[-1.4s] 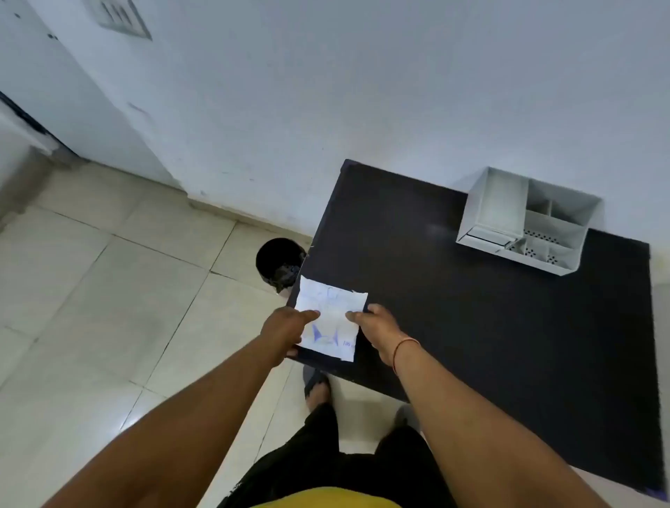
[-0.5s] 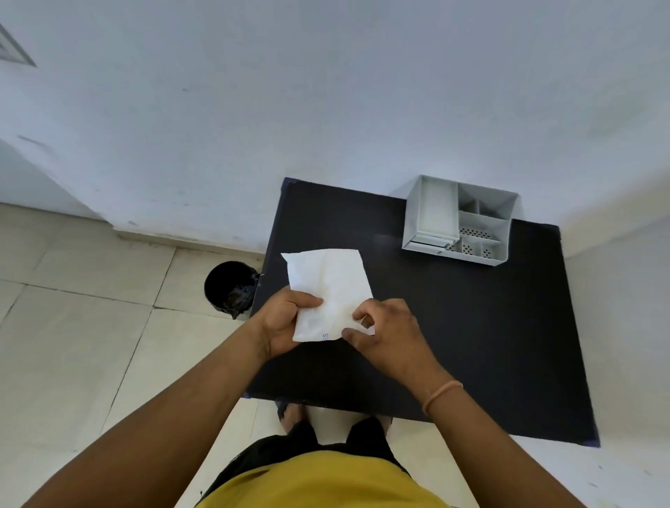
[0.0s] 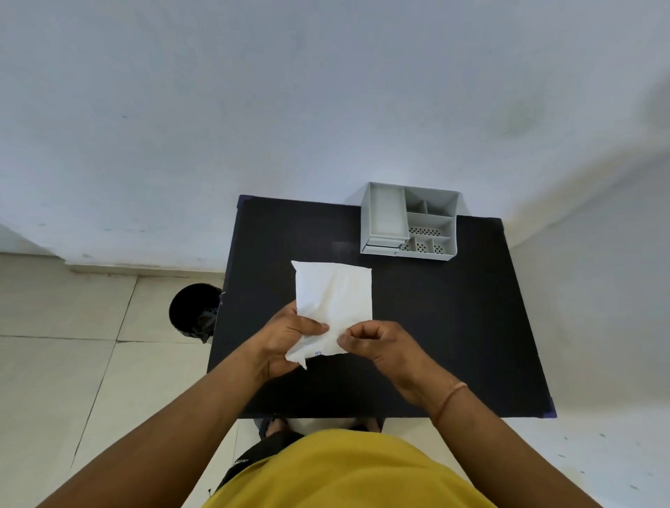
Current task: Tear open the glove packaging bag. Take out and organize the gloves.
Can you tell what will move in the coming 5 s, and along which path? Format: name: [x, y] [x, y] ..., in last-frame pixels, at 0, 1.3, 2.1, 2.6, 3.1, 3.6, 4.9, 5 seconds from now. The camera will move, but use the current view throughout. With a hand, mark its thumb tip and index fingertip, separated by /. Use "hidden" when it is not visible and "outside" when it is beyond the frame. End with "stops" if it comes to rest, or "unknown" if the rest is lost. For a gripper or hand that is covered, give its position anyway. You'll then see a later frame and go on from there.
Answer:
white glove packaging bag with blue print: [332, 308] [386, 303] [354, 344] [334, 350] [322, 355] [317, 356] [287, 355] [290, 355]
left hand: [329, 330]/[331, 300] [384, 283]/[389, 296] [356, 298]/[349, 317] [303, 351]/[318, 331] [290, 333]/[305, 330] [289, 341]/[301, 334] [268, 341]/[262, 332] [299, 332]/[304, 331]
right hand: [343, 338]/[342, 342] [401, 298]/[406, 310] [361, 360]/[358, 329] [372, 348]/[365, 349] [361, 344]/[363, 345] [348, 352]/[343, 352] [429, 345]/[432, 328] [427, 348]/[421, 329]

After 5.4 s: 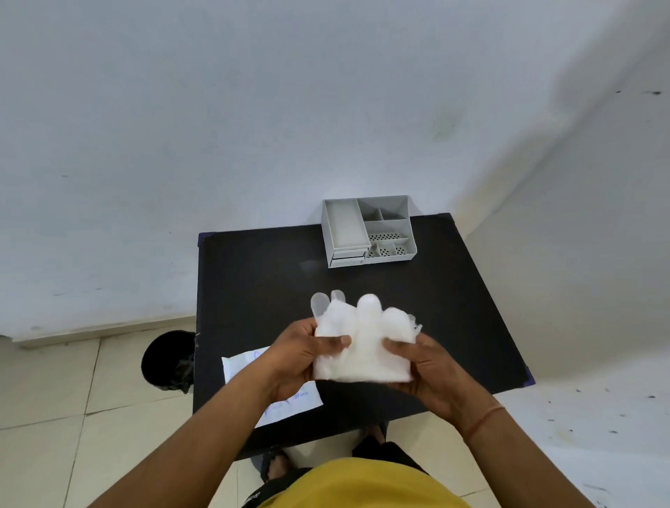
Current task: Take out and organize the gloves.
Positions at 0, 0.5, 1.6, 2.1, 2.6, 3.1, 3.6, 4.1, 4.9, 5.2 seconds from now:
bundle of white translucent gloves: [363, 341] [386, 312] [421, 255] [412, 300] [422, 289] [424, 308] [421, 289] [414, 305] [385, 285] [382, 285]
left hand: [350, 339]/[347, 328] [376, 314]/[357, 276] [380, 268]/[389, 260] [404, 263]/[405, 269] [373, 276]/[394, 281] [426, 302]/[410, 298] [426, 315]/[417, 289] [419, 321]/[402, 313] [344, 274]/[348, 282] [347, 263]/[347, 264]
right hand: [389, 335]/[380, 326] [423, 295]/[409, 288] [432, 258]/[420, 247] [416, 292]/[401, 282] [432, 284]/[415, 274] [434, 279]/[413, 291] [433, 283]/[408, 282] [427, 288]/[407, 298] [402, 301]/[383, 286] [396, 300]/[384, 283]

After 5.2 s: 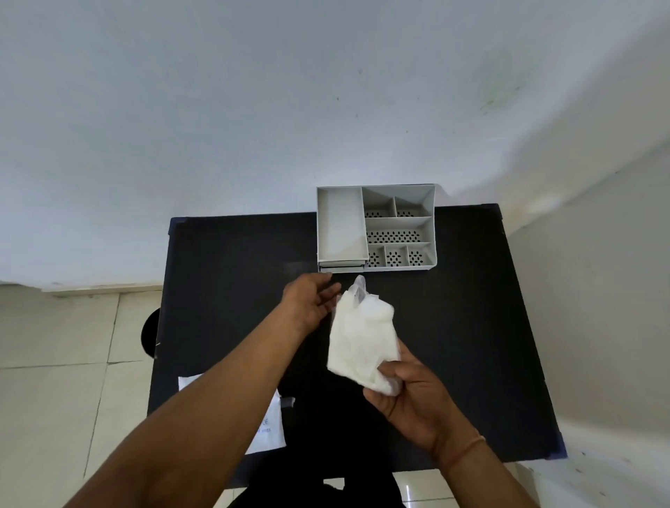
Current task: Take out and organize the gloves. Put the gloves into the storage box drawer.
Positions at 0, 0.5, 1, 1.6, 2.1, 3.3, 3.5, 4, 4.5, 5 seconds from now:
bundle of white translucent gloves: [362, 337] [377, 333] [384, 338] [358, 315] [349, 292] [343, 295] [343, 294] [333, 290] [337, 272] [340, 294]
small grey storage box drawer: [342, 264] [342, 269] [342, 297] [335, 298] stops
left hand: [331, 284]/[334, 281] [337, 280]/[338, 282] [335, 331]/[333, 333] [347, 319]/[343, 308] [333, 300]/[326, 276] [328, 309]/[328, 290] [332, 313]/[326, 280] [326, 328]/[325, 311] [328, 319]/[334, 319] [321, 320]/[333, 314]
right hand: [374, 367]/[368, 330] [390, 363]/[387, 325] [396, 365]/[392, 323] [380, 327]/[377, 309] [357, 307]/[371, 294] [359, 311]/[353, 297] [353, 321]/[350, 291] [333, 309]/[329, 277] [335, 299]/[330, 282] [349, 322]/[351, 298]

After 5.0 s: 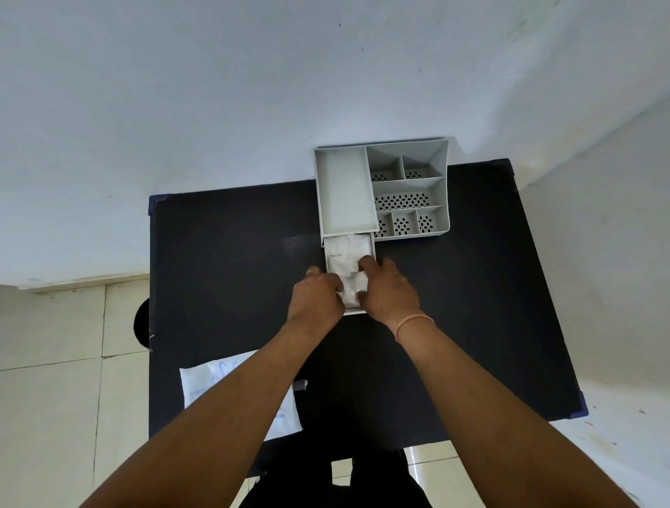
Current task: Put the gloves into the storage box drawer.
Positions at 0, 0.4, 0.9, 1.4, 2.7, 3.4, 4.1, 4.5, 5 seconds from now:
white glove packaging bag with blue print: [213, 378] [213, 378] [213, 378] [213, 378] [213, 378] [213, 378] [213, 378] [213, 378] [235, 408]
bundle of white translucent gloves: [349, 267] [351, 265] [355, 259] [351, 257] [352, 252] [349, 243] [348, 237] hidden hidden
small grey storage box drawer: [350, 273] [350, 273] [360, 264] [360, 260] [355, 254] [351, 248] [349, 241] [347, 237] [349, 235]
left hand: [330, 297]/[342, 290] [347, 282]/[336, 260] [356, 255]/[331, 239] [332, 278]/[331, 255] [333, 282]/[325, 261] [332, 265]/[326, 252] [320, 256]/[317, 243] [320, 245]/[313, 235] [236, 374]/[221, 366]
right hand: [360, 297]/[360, 271] [366, 293]/[360, 266] [369, 282]/[366, 248] [380, 279]/[370, 262] [386, 278]/[372, 255] [371, 263]/[369, 252] [378, 258]/[384, 231] [375, 252]/[388, 230] [264, 365]/[273, 331]

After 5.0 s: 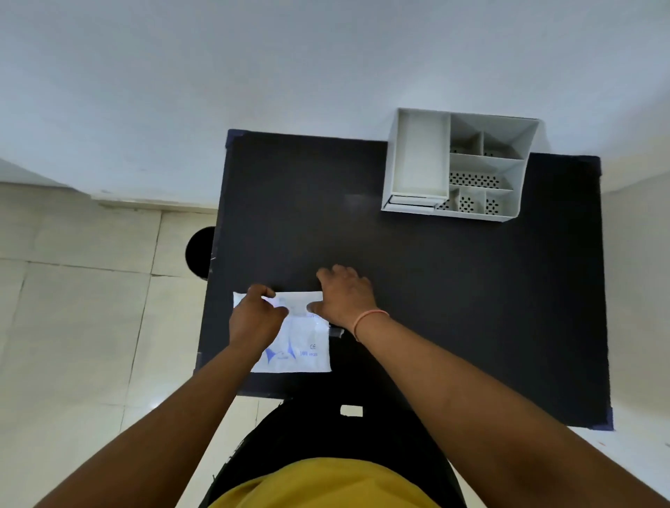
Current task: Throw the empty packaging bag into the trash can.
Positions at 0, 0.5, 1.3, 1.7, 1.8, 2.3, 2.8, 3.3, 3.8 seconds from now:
white glove packaging bag with blue print: [287, 332] [287, 334] [228, 480] outside outside outside outside [119, 223] [203, 258]
left hand: [285, 307]/[273, 297] [295, 335]/[276, 307] [229, 418]/[230, 389] [7, 480]/[10, 453] outside outside outside [89, 222]/[88, 229] [172, 249]/[175, 248]
right hand: [311, 305]/[322, 277] [298, 310]/[284, 320] [253, 477]/[234, 436] [49, 445]/[41, 429] outside outside outside [123, 231]/[131, 230] [194, 262]/[204, 265]

